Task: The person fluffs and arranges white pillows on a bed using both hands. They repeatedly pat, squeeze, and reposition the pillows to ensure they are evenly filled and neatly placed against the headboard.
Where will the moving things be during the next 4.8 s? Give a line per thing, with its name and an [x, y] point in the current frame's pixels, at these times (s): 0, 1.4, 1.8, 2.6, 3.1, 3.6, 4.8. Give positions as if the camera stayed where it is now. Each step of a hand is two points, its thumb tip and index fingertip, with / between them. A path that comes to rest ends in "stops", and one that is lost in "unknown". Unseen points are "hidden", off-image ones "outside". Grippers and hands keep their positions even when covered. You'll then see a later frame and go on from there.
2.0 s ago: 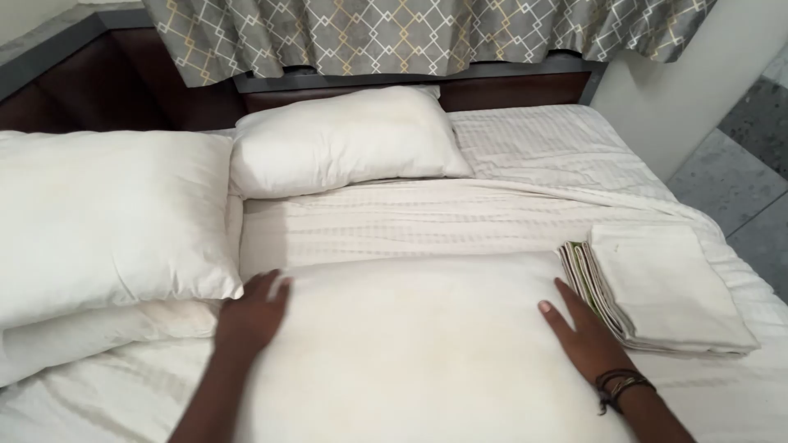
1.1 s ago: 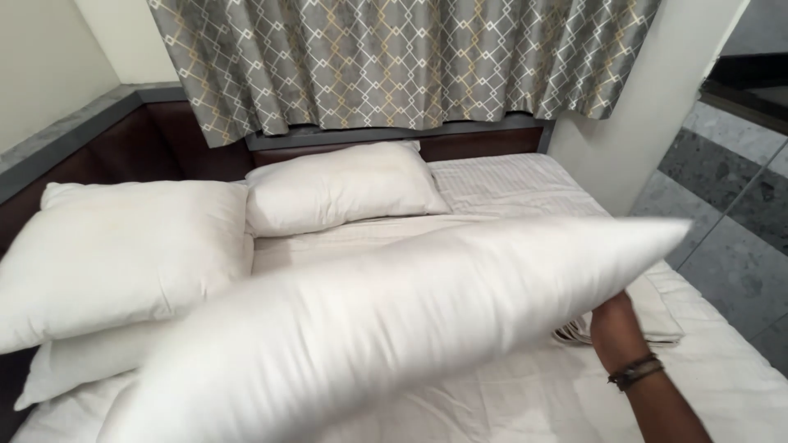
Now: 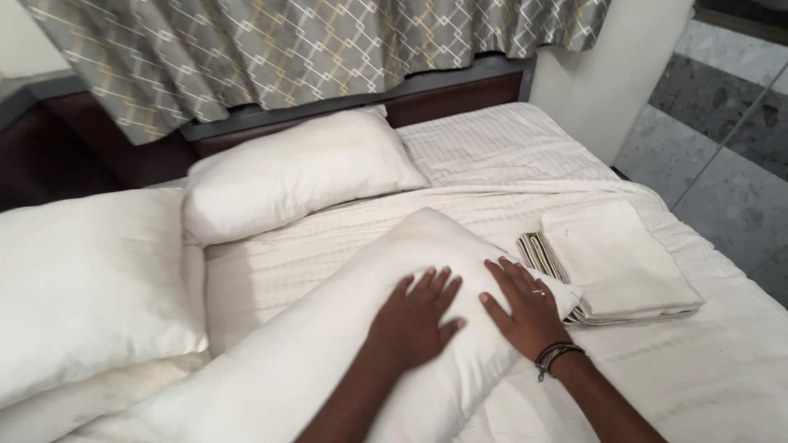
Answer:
white pillow: [345, 351] [384, 345] [363, 373] [367, 363] [366, 337] [379, 337] [373, 352]
left hand: [462, 322]/[455, 279] [423, 317]/[419, 284] outside/[349, 419] [385, 378]/[339, 295] [436, 273]/[395, 238] [413, 249]/[390, 232] [439, 333]/[404, 289]
right hand: [484, 300]/[490, 264] [499, 326]/[507, 292] [451, 405]/[442, 356] [415, 372]/[421, 325] [421, 355]/[425, 310] [491, 293]/[493, 284] [505, 281]/[504, 275]

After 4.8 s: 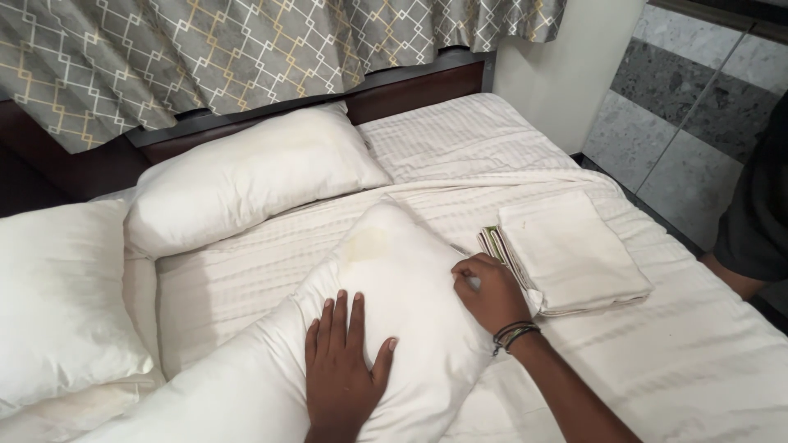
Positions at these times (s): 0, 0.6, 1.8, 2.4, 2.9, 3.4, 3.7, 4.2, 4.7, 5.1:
white pillow: [326, 363] [330, 359] [347, 342] stops
right hand: [460, 279]/[459, 273] [453, 286]/[463, 262] [459, 285]/[475, 274] [478, 266]/[462, 254] [483, 267]/[477, 239] [488, 280]/[494, 285] [495, 273]/[492, 254] [492, 277]/[482, 241] [486, 274]/[480, 243] [512, 257]/[500, 233]

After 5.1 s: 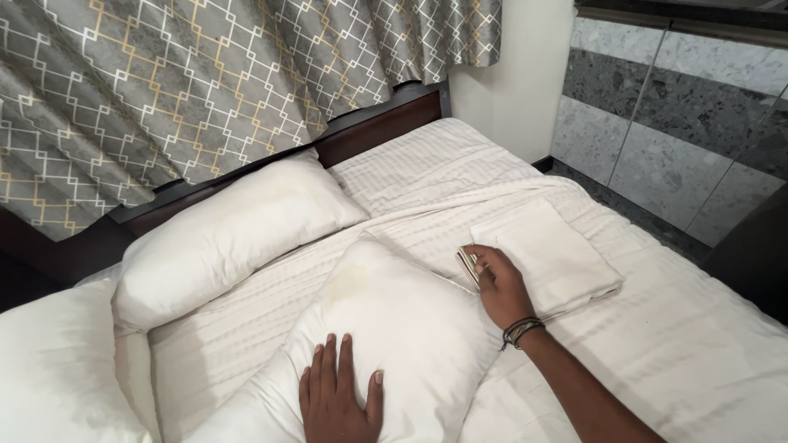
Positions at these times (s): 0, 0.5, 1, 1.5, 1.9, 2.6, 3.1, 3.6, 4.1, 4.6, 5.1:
white pillow: [341, 379] [342, 380] [339, 382] [334, 384] [334, 386] [331, 387] [332, 387] [333, 387] [333, 387] [331, 389] [324, 392]
right hand: [481, 273]/[466, 253] [480, 270]/[476, 250] [382, 375]/[364, 346] [445, 295]/[450, 276] [425, 332]/[422, 284] [422, 328]/[418, 286] [436, 318]/[426, 284] [425, 327]/[422, 286] [431, 314]/[429, 277] [435, 303]/[431, 278] [429, 301]/[436, 280]

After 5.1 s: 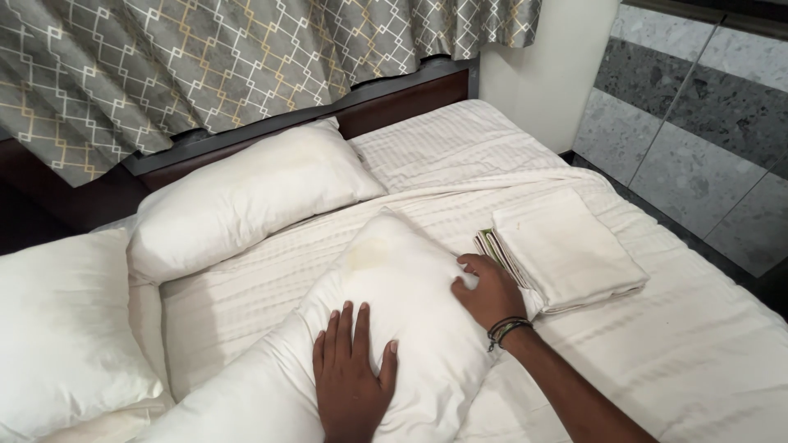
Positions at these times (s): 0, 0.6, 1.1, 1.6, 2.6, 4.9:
white pillow: [341, 363] [340, 365] [339, 369] [338, 370] [337, 373] [341, 381]
right hand: [453, 283]/[461, 263] [395, 346]/[374, 314] [448, 303]/[448, 274] [429, 334]/[428, 330] [413, 320]/[415, 318] [447, 309]/[472, 264]

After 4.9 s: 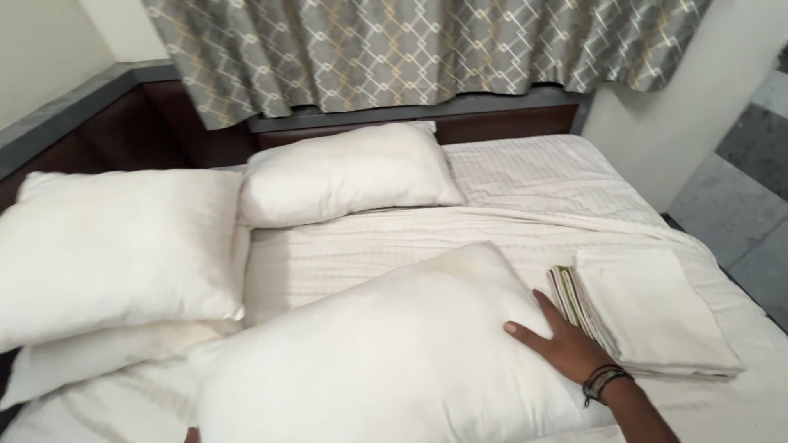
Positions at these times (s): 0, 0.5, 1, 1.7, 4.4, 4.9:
white pillow: [388, 363] [403, 393] [402, 381] [383, 387] [383, 374] [400, 366]
right hand: [507, 328]/[540, 295] [555, 350]/[566, 331] [453, 361]/[454, 317] [488, 334]/[491, 304] [581, 312]/[543, 292] [453, 390]/[459, 338]

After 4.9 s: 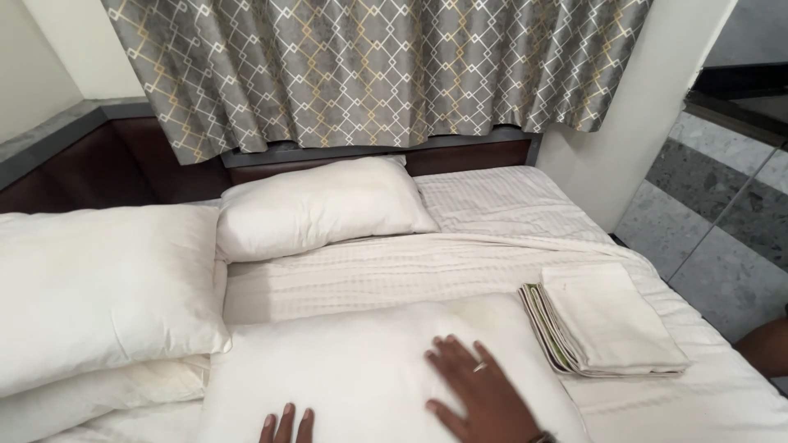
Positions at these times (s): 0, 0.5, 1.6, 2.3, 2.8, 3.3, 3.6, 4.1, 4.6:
white pillow: [382, 381] [382, 376] [370, 398] [351, 382] [364, 374] [378, 383] [356, 368] [370, 402] [359, 395]
right hand: [434, 400]/[437, 349] [417, 393]/[422, 343] outside/[422, 400] [431, 381]/[439, 324] [467, 344]/[494, 317] [544, 345]/[544, 330] [629, 332]/[600, 304] [466, 373]/[473, 332] [459, 342]/[455, 319]

